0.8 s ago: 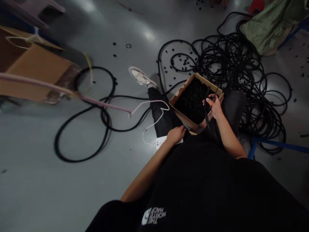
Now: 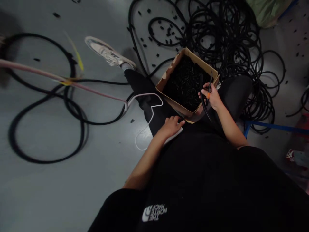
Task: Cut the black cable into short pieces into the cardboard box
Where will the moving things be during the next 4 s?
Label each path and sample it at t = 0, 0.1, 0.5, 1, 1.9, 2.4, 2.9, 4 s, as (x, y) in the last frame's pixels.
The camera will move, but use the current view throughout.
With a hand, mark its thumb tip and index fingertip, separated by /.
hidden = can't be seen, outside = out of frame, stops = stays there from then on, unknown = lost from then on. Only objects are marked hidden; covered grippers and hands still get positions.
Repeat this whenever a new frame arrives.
scissors with black and orange handles: (209, 92) (208, 93) (197, 103) (204, 107) (192, 109) (192, 109) (192, 108) (198, 103)
long black cable: (205, 108) (204, 109) (195, 112) (173, 104) (189, 114) (187, 114) (185, 114) (162, 122)
left hand: (182, 120)/(180, 121) (180, 116)/(178, 117) (192, 93)/(190, 98) (149, 86)/(156, 85) (189, 95)/(180, 101) unknown
right hand: (196, 88)/(205, 87) (195, 89)/(203, 88) (185, 101)/(194, 98) (193, 102)/(192, 99) (188, 107)/(189, 103) unknown

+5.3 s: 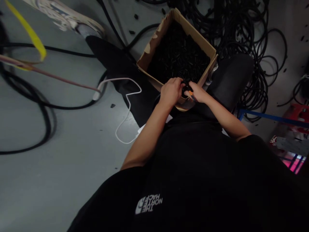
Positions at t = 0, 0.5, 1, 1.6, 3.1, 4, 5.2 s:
scissors with black and orange handles: (188, 92) (190, 92) (192, 84) (190, 90) stops
long black cable: (182, 85) (183, 88) (182, 85) (180, 83) (172, 81) (178, 84) (181, 83)
right hand: (185, 93)/(184, 90) (189, 94)/(186, 92) (183, 87)/(184, 87) (178, 88)/(183, 89) (180, 92)/(183, 89) (176, 88)/(186, 89) (181, 90)/(186, 89)

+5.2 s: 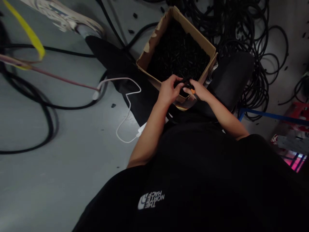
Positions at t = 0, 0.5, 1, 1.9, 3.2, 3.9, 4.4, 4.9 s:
long black cable: (181, 82) (178, 83) (171, 80) (177, 82) (173, 85) (177, 81) (180, 84) (179, 86)
left hand: (185, 80)/(182, 82) (182, 81)/(179, 83) (182, 76)/(176, 75) (186, 81)/(177, 81) (177, 75)/(176, 78) (188, 79)/(181, 77) (184, 77)/(179, 82) (184, 77)/(179, 87)

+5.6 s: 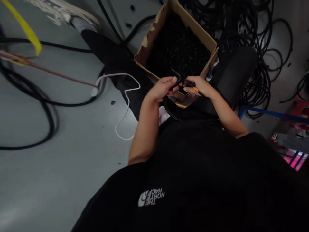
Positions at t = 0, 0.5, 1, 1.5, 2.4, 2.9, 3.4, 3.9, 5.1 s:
scissors with black and orange handles: (192, 86) (194, 75) (195, 75) (195, 75) (194, 78) (192, 85) (191, 85) (191, 84) hidden
long black cable: (176, 84) (165, 89) (168, 94) (170, 97) (170, 76) (173, 77) (177, 77) (176, 79) (172, 89)
left hand: (186, 73)/(179, 84) (163, 58)/(168, 69) (176, 67)/(171, 71) (177, 73)/(173, 74) (181, 74)/(171, 73) (179, 68)/(177, 71) (188, 74)/(177, 77) (182, 75)/(175, 81) (179, 68)/(180, 73)
right hand: (178, 89)/(185, 87) (179, 70)/(181, 76) (178, 69)/(182, 75) (179, 70)/(183, 76) (176, 74)/(181, 78) (177, 83)/(181, 83) unknown

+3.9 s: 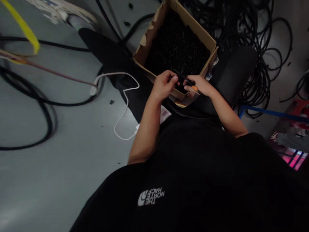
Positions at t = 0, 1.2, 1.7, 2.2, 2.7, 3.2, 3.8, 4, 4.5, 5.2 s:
scissors with black and orange handles: (190, 84) hidden (192, 84) (189, 79) (193, 80) (196, 76) (193, 79) (190, 79) (191, 82) (191, 82)
long black cable: (176, 79) (171, 88) (176, 100) (172, 75) (172, 87) (173, 89) (179, 101) (178, 101) (176, 101) (173, 100)
left hand: (181, 74)/(175, 81) (179, 67)/(179, 73) (190, 76)/(179, 78) (183, 68)/(175, 71) (179, 65)/(176, 76) (173, 59)/(176, 67) (189, 71)/(179, 74) (185, 69)/(179, 73) unknown

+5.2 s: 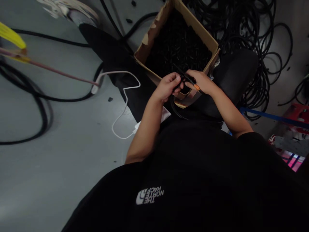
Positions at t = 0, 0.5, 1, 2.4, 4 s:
scissors with black and orange handles: (192, 82) (196, 78) (202, 110) (192, 84) (192, 83)
long black cable: (172, 101) (171, 88) hidden (183, 80) (175, 83)
left hand: (187, 69)/(180, 77) (162, 52)/(163, 63) unknown
right hand: (182, 83)/(185, 81) (182, 83)/(185, 80) (188, 118)/(191, 115) (183, 86)/(188, 84) (184, 88)/(184, 86)

